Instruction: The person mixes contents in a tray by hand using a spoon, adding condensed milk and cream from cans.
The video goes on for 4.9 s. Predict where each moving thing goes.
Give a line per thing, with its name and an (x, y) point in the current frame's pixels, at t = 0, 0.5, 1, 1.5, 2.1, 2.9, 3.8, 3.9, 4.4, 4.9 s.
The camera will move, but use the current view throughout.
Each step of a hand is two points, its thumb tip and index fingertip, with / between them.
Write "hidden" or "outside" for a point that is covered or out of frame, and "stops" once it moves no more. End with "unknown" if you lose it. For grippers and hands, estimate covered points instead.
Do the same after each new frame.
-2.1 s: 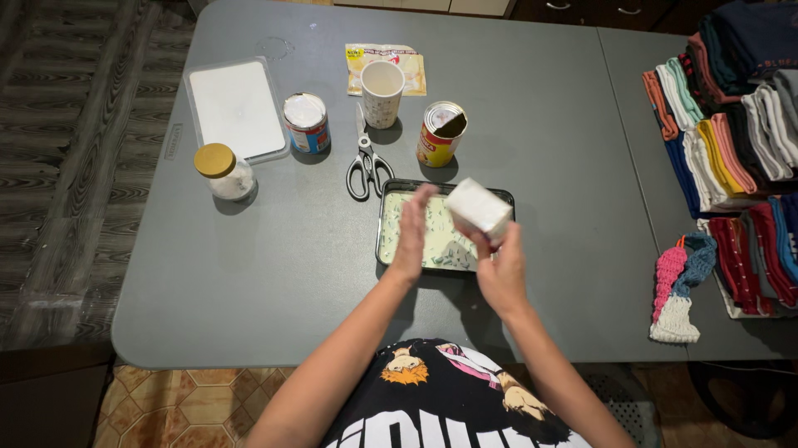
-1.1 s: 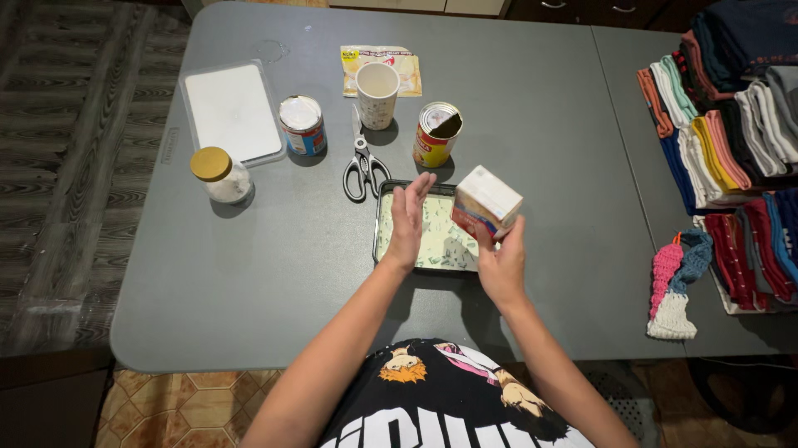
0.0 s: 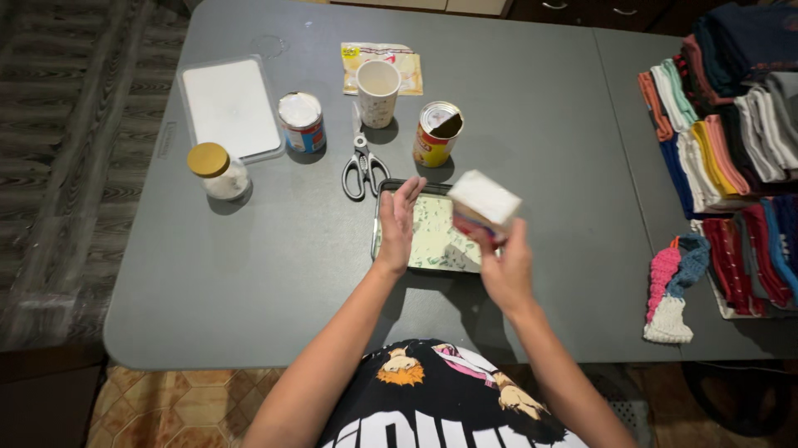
red and white cream carton: (483, 207) (492, 204) (483, 207) (494, 211) (460, 215) (433, 211) (439, 215) (445, 215) (471, 217) (471, 217)
left hand: (383, 194)/(418, 177) (407, 200)/(425, 179) (403, 193)/(435, 182) (392, 197)/(426, 182) (406, 181)/(460, 175) (383, 177)/(433, 194) (393, 180)/(440, 197) (396, 174)/(442, 195) (430, 203)/(454, 180) (424, 198)/(459, 183)
right hand: (477, 230)/(494, 227) (479, 226)/(495, 224) (476, 229)/(491, 226) (484, 230)/(504, 224) (466, 239)/(476, 220) (462, 234)/(446, 192) (452, 248)/(449, 195) (458, 245)/(467, 189) (472, 238)/(483, 228) (468, 231)/(480, 211)

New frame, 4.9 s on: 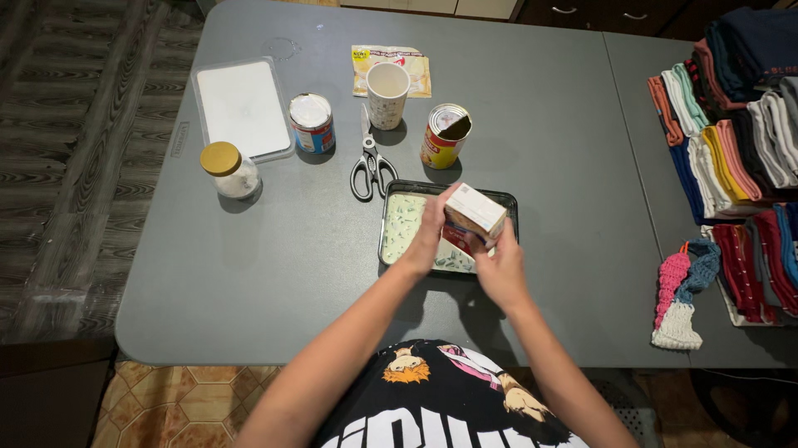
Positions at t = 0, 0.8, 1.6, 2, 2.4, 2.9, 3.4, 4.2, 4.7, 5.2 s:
red and white cream carton: (473, 219) (475, 222) (475, 218) (485, 215) (488, 212) (462, 220) (490, 213) (488, 212) (470, 216) (500, 218)
left hand: (426, 199)/(460, 186) (422, 196)/(454, 185) (416, 199)/(457, 190) (395, 194)/(433, 183) (395, 196)/(436, 186) (413, 196)/(453, 190) (395, 197)/(435, 191) (403, 194)/(431, 181) (424, 204)/(445, 192) (382, 188)/(416, 176)
right hand: (469, 233)/(481, 213) (474, 238)/(484, 218) (472, 238)/(486, 227) (481, 228)/(498, 217) (484, 230)/(498, 220) (463, 232)/(478, 218) (485, 229)/(497, 221) (482, 226)/(493, 221) (469, 231)/(484, 221) (512, 219)/(521, 208)

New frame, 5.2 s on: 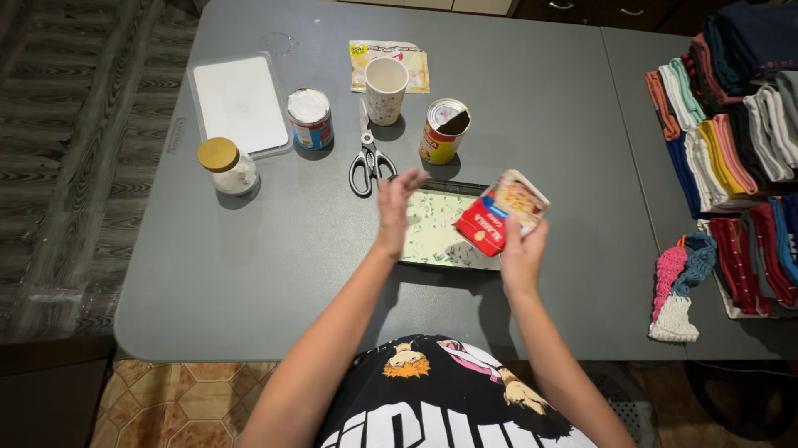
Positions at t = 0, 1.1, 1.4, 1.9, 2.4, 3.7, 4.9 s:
red and white cream carton: (501, 213) (438, 179) (372, 119) (398, 160) (409, 174) (409, 125) (409, 125)
blue and red condensed milk can: (309, 119) (309, 119) (309, 119) (309, 119) (309, 119) (368, 259) (351, 272)
left hand: (383, 182)/(417, 171) (429, 202)/(424, 173) (376, 149)/(358, 128) (400, 185)/(383, 165) (406, 206)/(387, 176) (368, 290)/(334, 244) (366, 296)/(338, 247)
right hand: (514, 214)/(523, 203) (474, 191)/(443, 200) (444, 168)/(436, 162) (436, 225)/(435, 216) (425, 235)/(424, 224) (366, 274)/(384, 206) (360, 287)/(347, 245)

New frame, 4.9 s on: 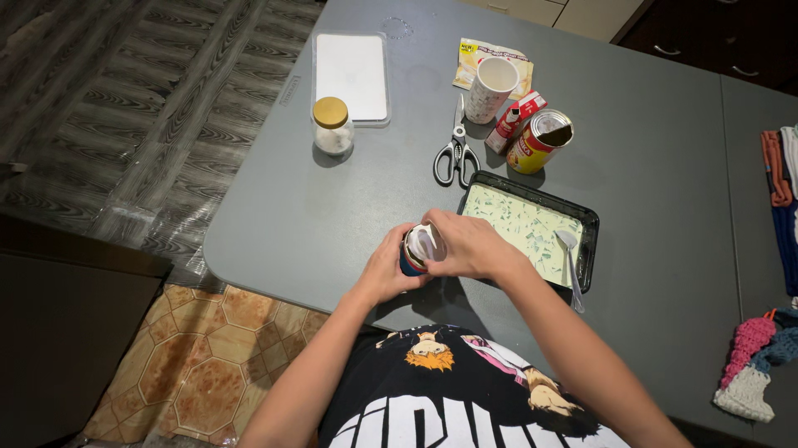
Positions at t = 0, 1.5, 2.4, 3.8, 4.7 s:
left hand: (429, 278)/(412, 225) (413, 287)/(416, 231) (422, 273)/(414, 221) stops
right hand: (430, 267)/(427, 223) (440, 248)/(439, 248) (466, 224)/(458, 222) (425, 238)/(424, 233) (423, 230)/(424, 223)

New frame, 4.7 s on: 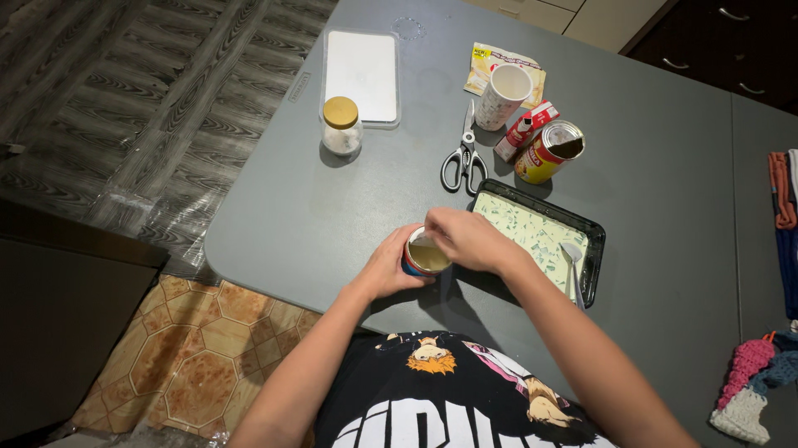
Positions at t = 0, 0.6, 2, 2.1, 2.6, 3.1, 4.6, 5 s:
blue and red condensed milk can: (426, 254) (428, 254) (501, 203) (516, 205) (542, 204) (547, 203) (561, 211) (569, 212)
metal spoon: (575, 271) (575, 271) (583, 278) (585, 278) (602, 267) (604, 283) (602, 285) (590, 281)
left hand: (429, 283)/(423, 225) (430, 284)/(424, 228) (484, 234)/(498, 174) (495, 230)/(520, 174) (510, 227)/(559, 177) (516, 227)/(562, 177) (532, 204)/(589, 191) (540, 202)/(595, 193)
right hand: (433, 235)/(433, 228) (430, 232)/(431, 230) (572, 300)/(597, 301) (573, 302)/(600, 301) (603, 292)/(619, 280) (611, 311)/(614, 306) (612, 317)/(613, 311) (603, 303)/(609, 295)

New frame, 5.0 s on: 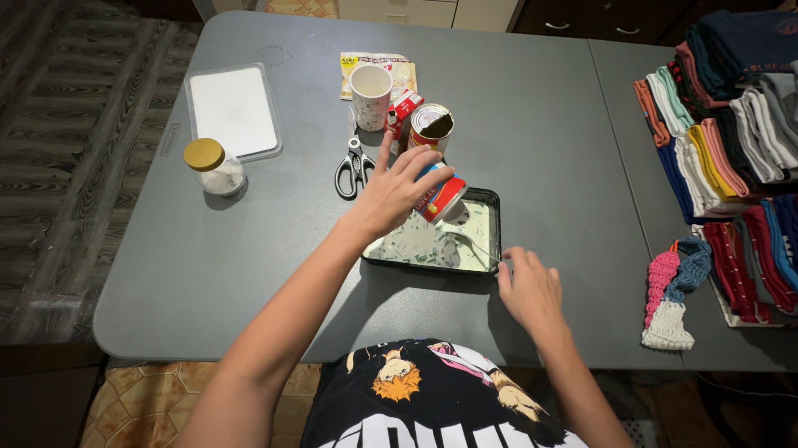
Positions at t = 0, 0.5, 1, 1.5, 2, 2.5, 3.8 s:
blue and red condensed milk can: (438, 192) (440, 189) (440, 188) (445, 191) (432, 179) (424, 183) (432, 170)
metal spoon: (480, 249) (493, 237) (482, 244) (488, 264) (488, 264) (488, 264) (478, 238)
left hand: (413, 189)/(451, 169) (413, 188)/(452, 166) (415, 184)/(452, 166) (419, 194)/(456, 171) (404, 193)/(371, 141) (428, 184)/(419, 168) (438, 170)/(422, 148)
right hand: (502, 266)/(507, 257) (506, 268)/(505, 246) (495, 270)/(505, 255) (433, 221)/(469, 163) (428, 208)/(450, 163) (420, 217)/(440, 167) (487, 249)/(511, 250)

